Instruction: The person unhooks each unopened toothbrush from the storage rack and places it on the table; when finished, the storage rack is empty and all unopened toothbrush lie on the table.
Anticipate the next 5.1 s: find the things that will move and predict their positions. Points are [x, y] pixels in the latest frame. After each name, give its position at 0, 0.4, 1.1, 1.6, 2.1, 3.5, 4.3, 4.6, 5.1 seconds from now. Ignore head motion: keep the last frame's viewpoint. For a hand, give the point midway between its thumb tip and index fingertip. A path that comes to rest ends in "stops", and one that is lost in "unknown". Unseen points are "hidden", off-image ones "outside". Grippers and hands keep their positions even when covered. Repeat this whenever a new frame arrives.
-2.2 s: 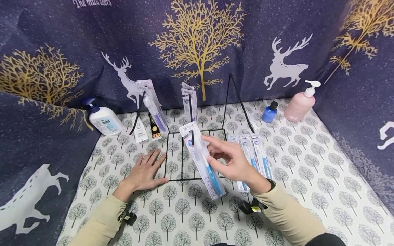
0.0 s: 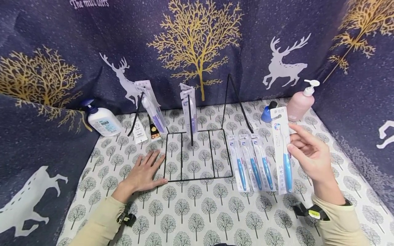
packaged blue toothbrush: [282, 150] [284, 153] [276, 158] [275, 160] [276, 161] [270, 161] stops
right hand: [291, 137] [288, 137] [279, 143] [276, 144] [275, 144] [256, 137] [214, 126] [206, 123] [200, 118]

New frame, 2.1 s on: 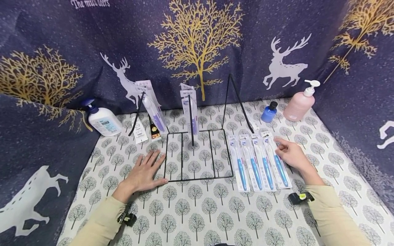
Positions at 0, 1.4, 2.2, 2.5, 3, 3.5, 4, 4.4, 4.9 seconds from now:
packaged purple toothbrush: [191, 113] [191, 113] [191, 113] [191, 113] [191, 113] [191, 113] [189, 116] [190, 122] [193, 131]
right hand: [276, 144] [257, 137] [214, 126] [207, 123] [201, 118] [195, 114] [191, 118] [193, 123] [196, 121]

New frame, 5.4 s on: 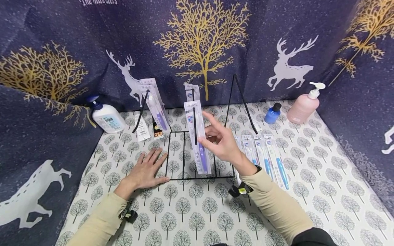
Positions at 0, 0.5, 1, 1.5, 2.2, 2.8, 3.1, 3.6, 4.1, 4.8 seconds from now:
packaged purple toothbrush: [198, 137] [199, 148] [202, 158] [204, 164] [209, 175] [246, 172] [273, 165] [288, 150] [294, 148] [294, 147]
right hand: [200, 127] [202, 137] [203, 148] [205, 155] [208, 166] [248, 160] [270, 147] [290, 133] [295, 130] [295, 132]

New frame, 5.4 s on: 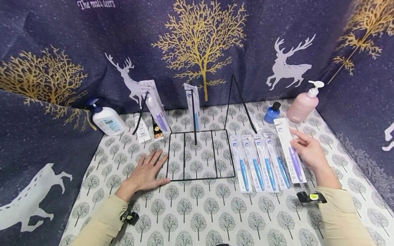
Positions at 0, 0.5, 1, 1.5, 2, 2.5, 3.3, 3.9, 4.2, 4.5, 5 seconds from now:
packaged purple toothbrush: [291, 150] [292, 158] [292, 159] [292, 161] [296, 166] stops
packaged blue toothbrush: [193, 108] [193, 108] [193, 108] [193, 108] [193, 108] [193, 108] [193, 108] [193, 108] [193, 109] [193, 111] [193, 117]
right hand: [290, 136] [292, 142] [292, 145] [292, 147] [292, 144] [272, 132] [221, 119] [200, 112] [197, 112] [196, 113] [199, 112]

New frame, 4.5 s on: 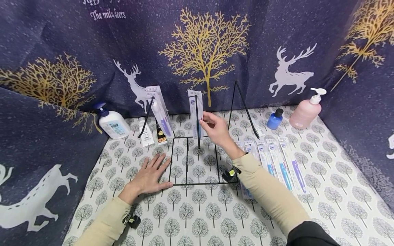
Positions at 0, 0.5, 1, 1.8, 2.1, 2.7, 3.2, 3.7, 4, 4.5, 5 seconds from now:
packaged blue toothbrush: [196, 115] [197, 121] [198, 126] [201, 137] [202, 142] [205, 151] [206, 159] [207, 166] [208, 168] [209, 173] [231, 167]
right hand: [199, 118] [203, 116] [203, 121] [205, 132] [206, 136] [210, 146] [211, 154] [213, 160] [213, 162] [216, 169] [241, 163]

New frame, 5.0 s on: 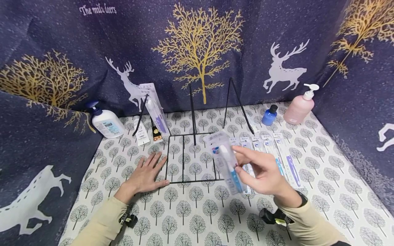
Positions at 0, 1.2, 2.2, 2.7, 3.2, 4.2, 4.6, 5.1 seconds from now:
packaged blue toothbrush: [227, 164] [295, 140] [302, 152] [301, 157] [302, 160] [301, 161] [303, 167] [303, 167]
right hand: [236, 160] [301, 133] [304, 141] [302, 146] [303, 149] [304, 152] [286, 140] [231, 133]

